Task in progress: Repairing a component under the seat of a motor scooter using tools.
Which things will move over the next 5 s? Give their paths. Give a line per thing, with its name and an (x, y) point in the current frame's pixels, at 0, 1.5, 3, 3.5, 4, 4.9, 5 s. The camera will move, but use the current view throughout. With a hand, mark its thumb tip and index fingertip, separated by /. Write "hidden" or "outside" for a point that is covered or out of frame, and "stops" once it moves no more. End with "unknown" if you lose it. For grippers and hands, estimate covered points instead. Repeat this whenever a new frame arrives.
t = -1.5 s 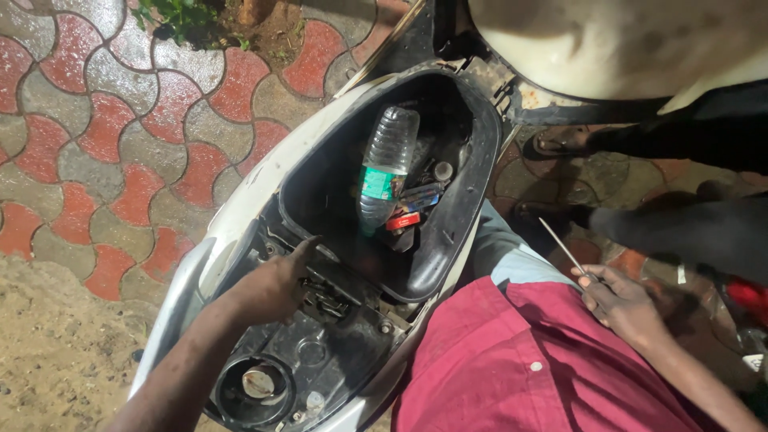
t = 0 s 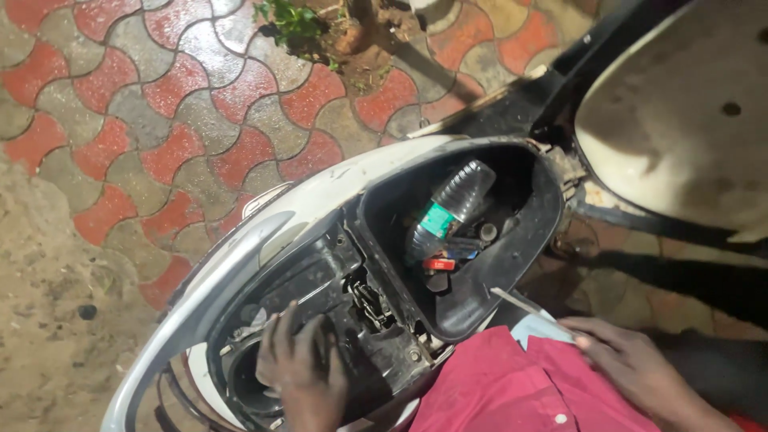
black-handled screwdriver: (557, 324) (363, 248) (371, 251) (376, 235) (387, 239) stops
left hand: (329, 340)/(314, 313) (305, 297)/(303, 261) (327, 282)/(300, 250) (315, 290)/(332, 244) (326, 288)/(329, 251) (342, 273)/(336, 247) (343, 272)/(336, 246)
right hand: (578, 336)/(566, 324) (373, 238)/(374, 240) (388, 244)/(388, 241) (384, 222)/(388, 222) (410, 219)/(385, 229) (424, 209)/(384, 232) (422, 209)/(381, 231)

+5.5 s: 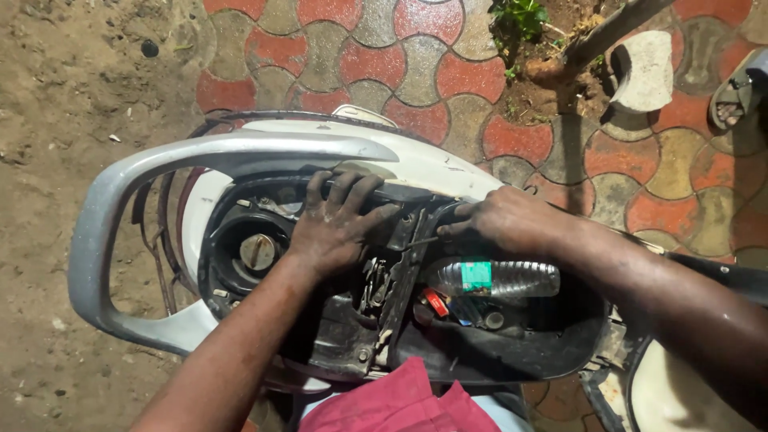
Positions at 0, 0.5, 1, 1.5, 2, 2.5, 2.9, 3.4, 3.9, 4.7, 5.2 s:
black-handled screwdriver: (439, 236) (439, 209) (449, 197) (462, 189) (457, 183) (456, 182) (453, 181) (454, 182) (451, 180) (440, 178) (448, 186)
left hand: (365, 230)/(394, 207) (380, 239)/(410, 208) (453, 215)/(446, 200) (453, 209)/(460, 187) (456, 197)/(452, 184) (460, 197)/(451, 181) (452, 197)/(453, 177) (452, 193)/(454, 175) (448, 199)/(450, 179) (435, 194)/(443, 183) (447, 203)/(444, 187)
right hand: (475, 234)/(438, 229) (455, 218)/(449, 208) (437, 161)/(438, 148) (449, 140)/(435, 122) (451, 113)/(451, 130) (468, 112)/(467, 120) (475, 112)/(477, 120) (478, 100)/(480, 111) (477, 102)/(476, 115) (449, 107)/(454, 117) (452, 68)/(424, 85)

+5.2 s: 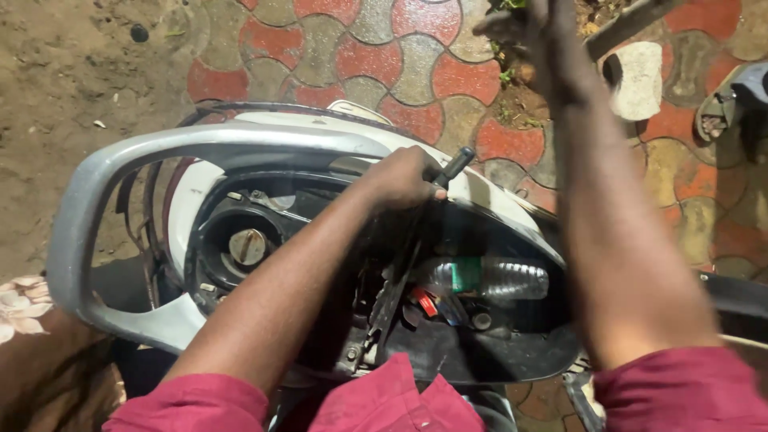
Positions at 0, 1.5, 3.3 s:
black-handled screwdriver: (440, 180) (439, 179) outside
left hand: (438, 197)/(436, 181) (430, 201)/(426, 183) (349, 244)/(398, 166)
right hand: (450, 57)/(422, 75) (425, 130)/(435, 122) outside

